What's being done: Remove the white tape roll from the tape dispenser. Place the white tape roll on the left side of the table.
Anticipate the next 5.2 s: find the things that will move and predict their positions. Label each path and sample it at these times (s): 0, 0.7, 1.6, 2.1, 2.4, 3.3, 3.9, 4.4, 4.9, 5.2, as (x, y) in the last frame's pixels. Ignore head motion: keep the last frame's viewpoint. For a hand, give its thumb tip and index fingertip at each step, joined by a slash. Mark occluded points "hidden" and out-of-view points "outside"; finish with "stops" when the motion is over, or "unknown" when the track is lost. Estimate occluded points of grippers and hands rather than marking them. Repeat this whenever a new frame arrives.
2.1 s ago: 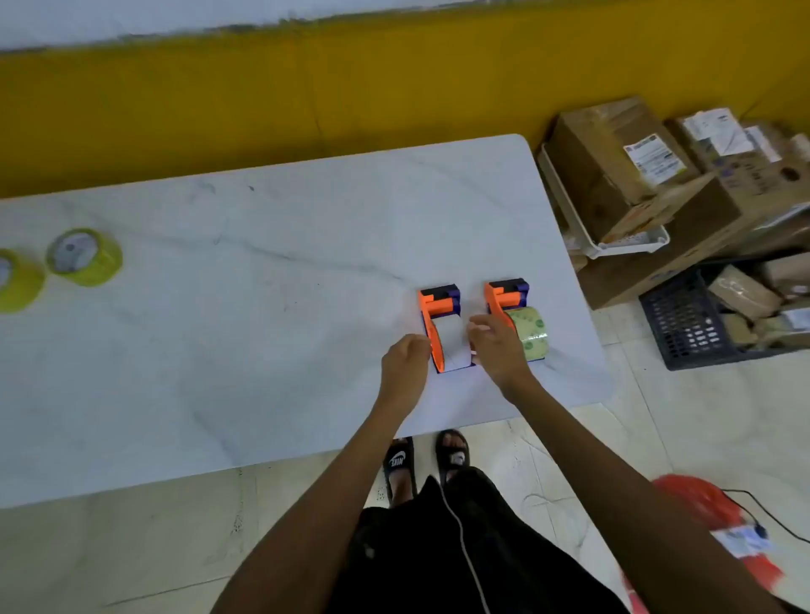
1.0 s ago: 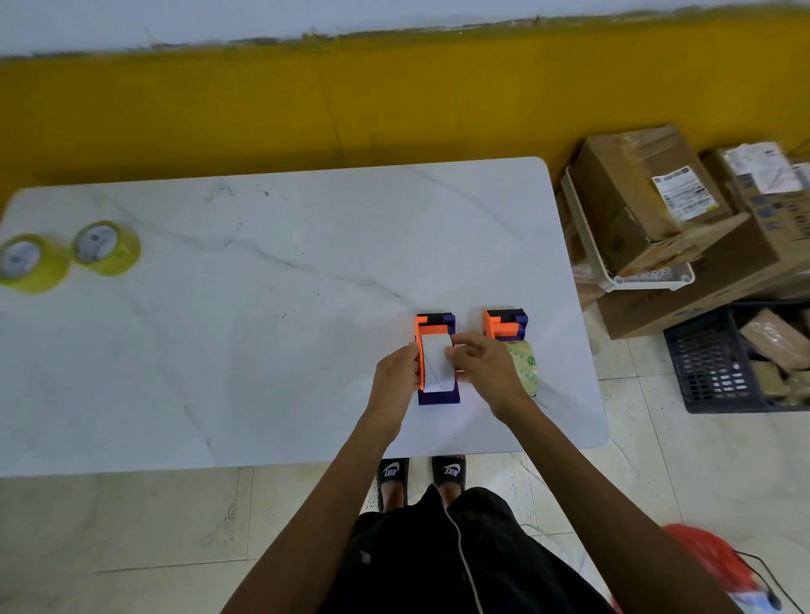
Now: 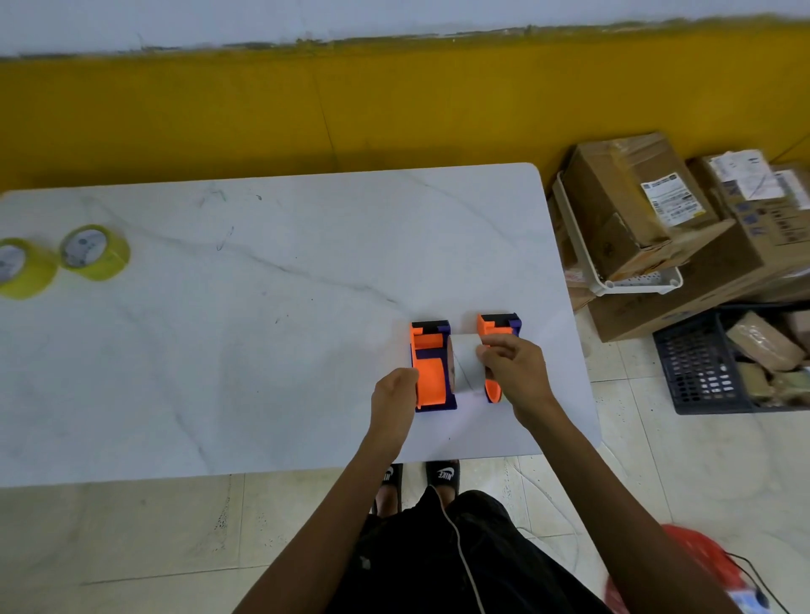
white tape roll: (466, 362) (429, 334) (5, 472) outside outside (80, 264) (112, 238) (143, 242) (150, 250) (150, 250)
left hand: (419, 384)/(417, 390) (400, 337)/(419, 346) outside outside outside (50, 253)/(45, 258) (94, 237)/(97, 235) (139, 251)/(155, 250) (100, 262)/(107, 252) (69, 269)/(81, 261)
right hand: (482, 346)/(483, 338) (443, 314)/(441, 305) outside outside outside (80, 244)/(91, 237) (114, 223)/(123, 218) (132, 220)/(130, 232) (141, 225)/(144, 236) (128, 226)/(118, 234)

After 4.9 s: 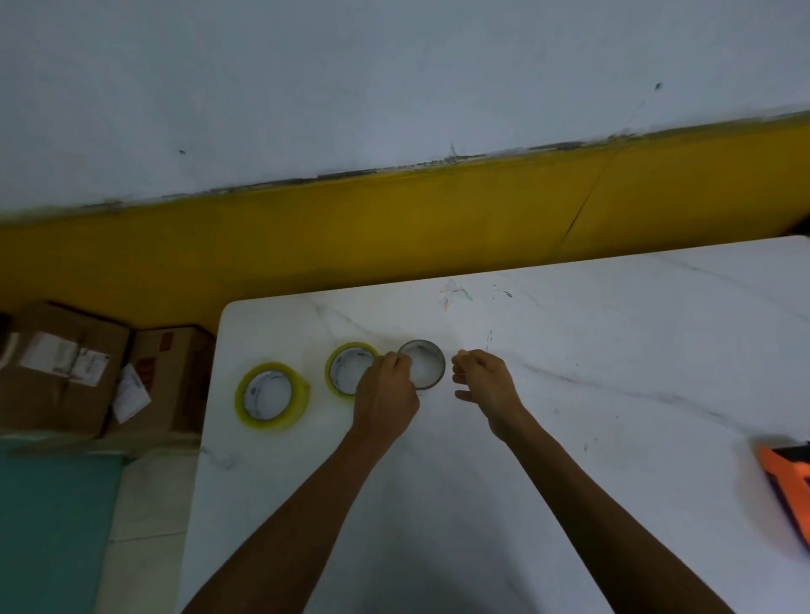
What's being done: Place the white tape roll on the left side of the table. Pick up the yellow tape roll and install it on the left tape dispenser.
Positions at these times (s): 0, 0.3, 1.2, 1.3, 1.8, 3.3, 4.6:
yellow tape roll: (352, 370) (352, 370) (385, 350) (409, 344) (551, 380) outside outside
left hand: (399, 394)/(405, 381) (366, 404)/(367, 390) (369, 358)/(375, 367) (391, 351)/(401, 358) (545, 381)/(552, 384) outside outside
right hand: (461, 353)/(452, 361) (458, 358)/(450, 369) (462, 363)/(455, 369) (451, 354)/(445, 365) (586, 395)/(572, 405) outside outside

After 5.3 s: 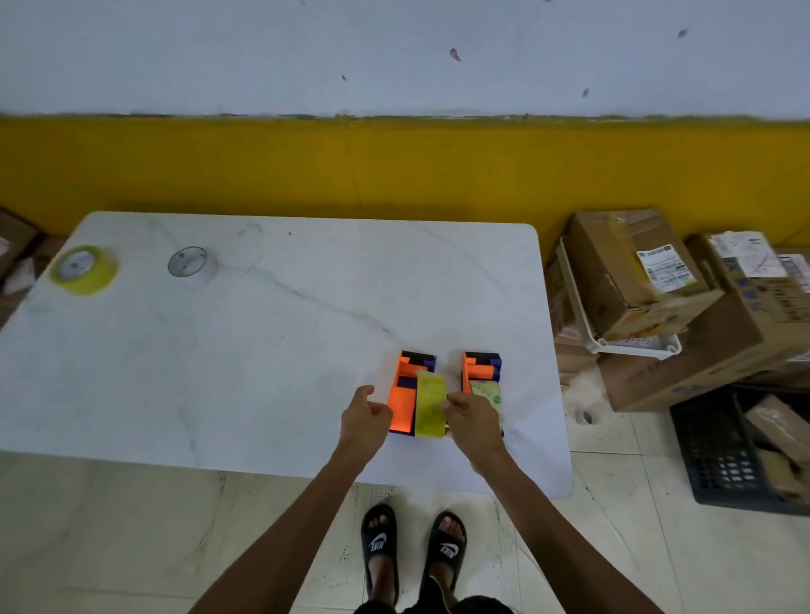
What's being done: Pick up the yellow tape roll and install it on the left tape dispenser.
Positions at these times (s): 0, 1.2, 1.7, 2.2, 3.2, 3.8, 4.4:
yellow tape roll: (430, 404) (424, 396) (413, 400) (409, 406) (412, 403) (408, 393) (402, 396)
left hand: (384, 410)/(373, 388) (390, 393)/(404, 391) (394, 401)/(405, 393) (394, 409)/(403, 408) (406, 401)/(401, 409) (423, 408)/(397, 404) (427, 410)/(386, 400)
right hand: (448, 407)/(441, 418) (441, 395)/(431, 399) (430, 399)/(427, 417) (422, 378)/(426, 389) (412, 372)/(420, 382) (418, 364)/(420, 377) (414, 352)/(414, 360)

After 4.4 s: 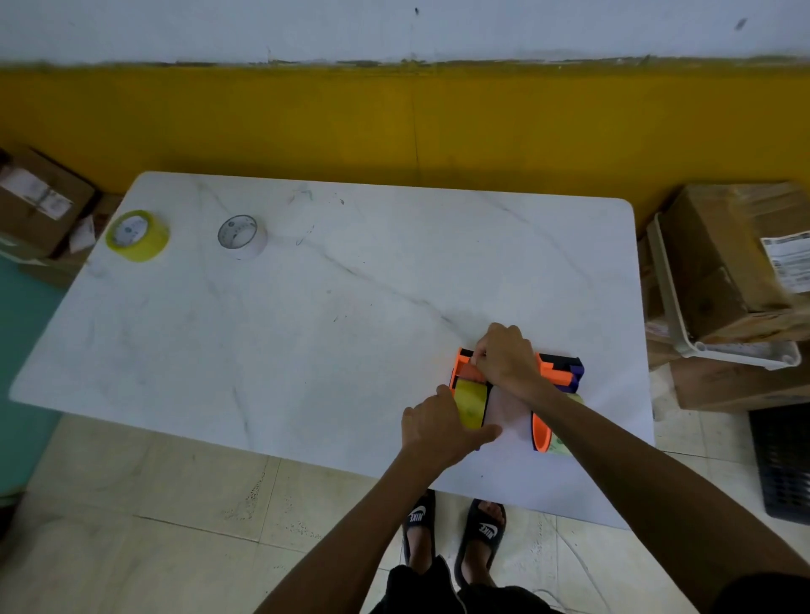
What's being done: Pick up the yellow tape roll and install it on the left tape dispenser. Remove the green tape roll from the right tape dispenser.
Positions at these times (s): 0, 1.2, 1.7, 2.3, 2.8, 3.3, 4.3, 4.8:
yellow tape roll: (470, 405) (445, 426) (436, 422) (436, 390) (458, 395) (454, 406) (445, 412) (445, 412)
orange and blue tape dispenser: (468, 391) (456, 403) (454, 390) (449, 362) (461, 388) (458, 393) stops
left hand: (499, 426)/(450, 406) (453, 458)/(439, 432) (454, 453)/(432, 425) (458, 416)/(429, 397) (481, 402)/(446, 399) (474, 428)/(443, 413) (541, 376)/(552, 376) (542, 424)/(546, 438)
right hand: (482, 352)/(480, 360) (496, 319)/(491, 326) (480, 347)/(472, 350) (463, 356)/(440, 359) (487, 391)/(449, 403) (490, 421)/(477, 451) (617, 389)/(604, 402) (586, 422)/(583, 427)

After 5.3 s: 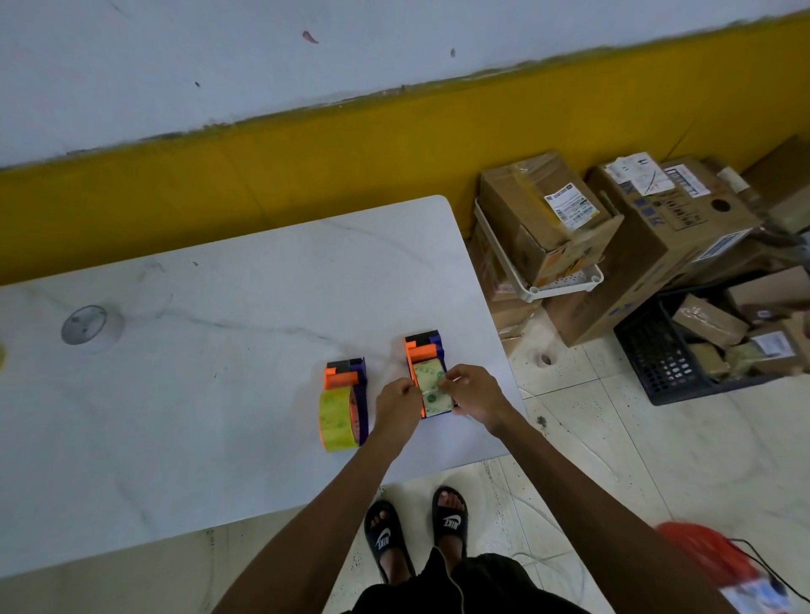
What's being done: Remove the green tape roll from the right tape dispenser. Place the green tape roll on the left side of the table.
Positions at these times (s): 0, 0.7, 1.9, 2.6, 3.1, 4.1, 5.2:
green patterned tape roll: (433, 386) (430, 375) (493, 363) (395, 346) (165, 481) outside outside
left hand: (411, 398)/(422, 399) (409, 374)/(416, 374) (404, 391)/(415, 396) (384, 340)/(393, 357) (137, 497)/(159, 494) outside outside
right hand: (439, 380)/(443, 383) (436, 364)/(437, 366) (509, 351)/(502, 353) (407, 333)/(404, 341) (166, 459)/(166, 470) outside outside

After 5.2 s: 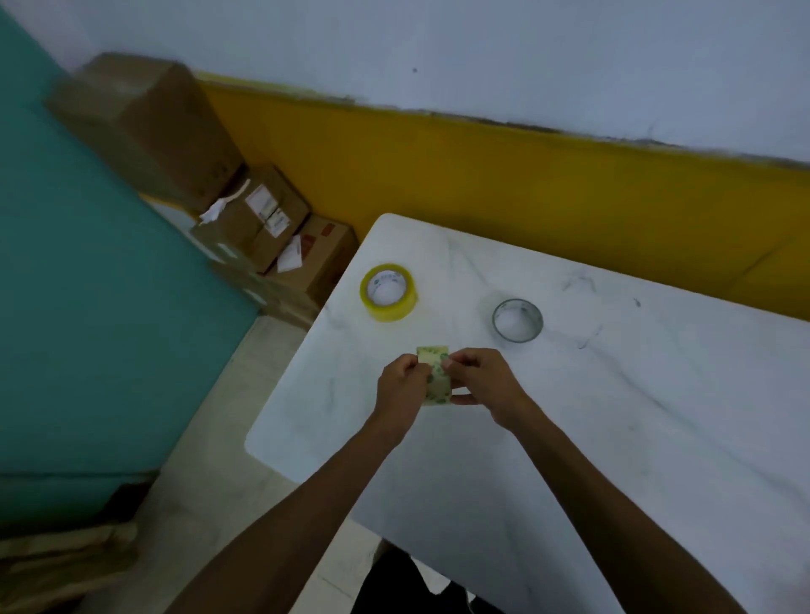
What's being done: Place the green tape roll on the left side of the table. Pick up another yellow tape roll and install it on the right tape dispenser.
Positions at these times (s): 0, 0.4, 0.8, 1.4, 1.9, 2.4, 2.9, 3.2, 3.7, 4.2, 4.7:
yellow tape roll: (389, 291) (389, 291) (389, 291) (389, 291) (389, 291) (389, 291) (387, 289) (390, 279) (512, 315) (770, 585) outside
green patterned tape roll: (434, 375) (431, 330) (430, 314) (443, 302) (445, 312) (445, 312) (445, 312) (445, 312) (445, 312) (445, 312) hidden
left hand: (423, 366)/(430, 374) (422, 323)/(429, 324) (419, 307)/(425, 310) (439, 318)/(450, 307) (433, 323)/(440, 308) (392, 316)/(394, 304) (390, 309)/(394, 301) (388, 272)/(390, 277) (511, 301)/(518, 302) outside/(800, 601) outside
right hand: (446, 363)/(440, 370) (440, 320)/(434, 325) (439, 307)/(433, 312) (466, 325)/(465, 322) (471, 338)/(467, 340) (461, 335)/(453, 337) (463, 335)/(456, 337) (451, 302)/(446, 309) (527, 305)/(515, 323) outside/(768, 610) outside

